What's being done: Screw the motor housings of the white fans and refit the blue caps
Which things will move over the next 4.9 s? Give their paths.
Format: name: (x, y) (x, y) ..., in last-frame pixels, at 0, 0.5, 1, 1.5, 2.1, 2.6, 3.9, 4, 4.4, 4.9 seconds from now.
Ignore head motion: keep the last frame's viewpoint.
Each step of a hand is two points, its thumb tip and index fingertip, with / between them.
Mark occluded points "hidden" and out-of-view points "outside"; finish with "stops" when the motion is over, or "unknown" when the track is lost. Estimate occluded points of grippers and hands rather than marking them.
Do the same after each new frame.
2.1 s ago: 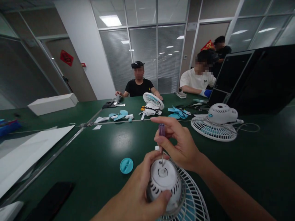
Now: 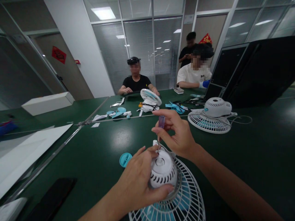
purple-handled screwdriver: (161, 129) (157, 132) (162, 131) (158, 133) (163, 133) (185, 139) (192, 158) (192, 158) (192, 158) (196, 160)
round blue cap: (126, 160) (126, 160) (126, 160) (126, 160) (126, 160) (126, 160) (127, 159) (128, 159) (129, 151) (152, 166)
left hand: (168, 187)/(160, 158) (171, 186)/(159, 150) (170, 186)/(159, 150) (170, 185)/(159, 152) (170, 186)/(163, 157) (171, 187)/(160, 157) (130, 171)/(133, 154) (129, 171)/(132, 156) (128, 152)/(129, 150) (140, 182)/(149, 182)
right hand: (152, 129)/(151, 115) (155, 133)/(144, 118) (154, 134)/(147, 120) (158, 132)/(144, 116) (156, 133)/(152, 123) (174, 142)/(183, 139) (193, 159)/(195, 159) (193, 158)/(194, 157) (193, 160)/(195, 158) (177, 162)/(171, 153)

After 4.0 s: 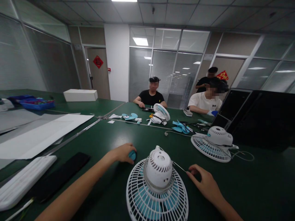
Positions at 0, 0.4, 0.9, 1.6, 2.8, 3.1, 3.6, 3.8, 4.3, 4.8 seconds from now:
round blue cap: (132, 155) (136, 148) (156, 154) (164, 154) (161, 158) (165, 157) stops
left hand: (132, 164)/(137, 154) (137, 147)/(138, 146) (151, 157)/(155, 160) (161, 167)/(159, 144) (159, 157)/(163, 150) (162, 158)/(167, 149) (163, 159)/(169, 152) (165, 161)/(169, 154) (164, 164)/(172, 152) (164, 163)/(173, 151)
right hand: (187, 171)/(189, 172) (187, 173)/(189, 174) (174, 157)/(171, 151) (166, 152)/(166, 153) (164, 155)/(159, 155) (157, 179)/(159, 146) (158, 176)/(160, 153) (159, 175)/(161, 153) (158, 175)/(161, 152) (158, 177)/(162, 151)

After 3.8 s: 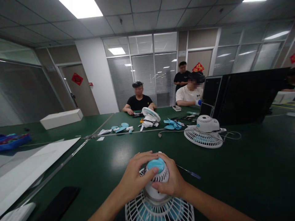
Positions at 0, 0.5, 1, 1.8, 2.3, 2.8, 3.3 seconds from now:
left hand: (156, 169)/(160, 159) (155, 172)/(160, 157) (155, 171)/(161, 155) (150, 164)/(163, 169) (158, 160)/(152, 162) (153, 161)/(159, 163) (155, 162)/(160, 165)

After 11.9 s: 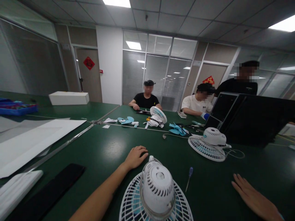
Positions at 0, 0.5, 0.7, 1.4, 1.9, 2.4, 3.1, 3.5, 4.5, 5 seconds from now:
left hand: (147, 154)/(148, 153) (147, 155)/(148, 153) (147, 156)/(148, 153) (147, 156)/(148, 153) (148, 156)/(148, 153) (151, 146)/(153, 145) (165, 200)/(168, 162) (163, 202)/(169, 159) (166, 204)/(169, 168) (162, 213)/(165, 167)

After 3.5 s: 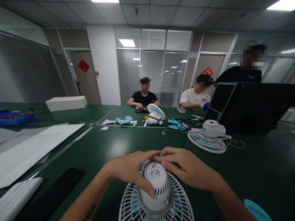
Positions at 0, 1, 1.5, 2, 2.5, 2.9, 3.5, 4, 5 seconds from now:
purple-handled screwdriver: (189, 171) (189, 171) (189, 171) (186, 165) (171, 132) (160, 143) (157, 147) (157, 150) (161, 147)
left hand: (157, 201)/(165, 156) (159, 203)/(164, 165) (156, 213)/(161, 164) (158, 211)/(159, 169) stops
right hand: (161, 164)/(154, 168) (157, 166)/(151, 167) (182, 153)/(191, 161) (178, 153)/(181, 154) (175, 124)/(176, 115) (163, 139)/(160, 122) (161, 146)/(154, 128) (162, 148)/(153, 131) (165, 145)/(160, 128)

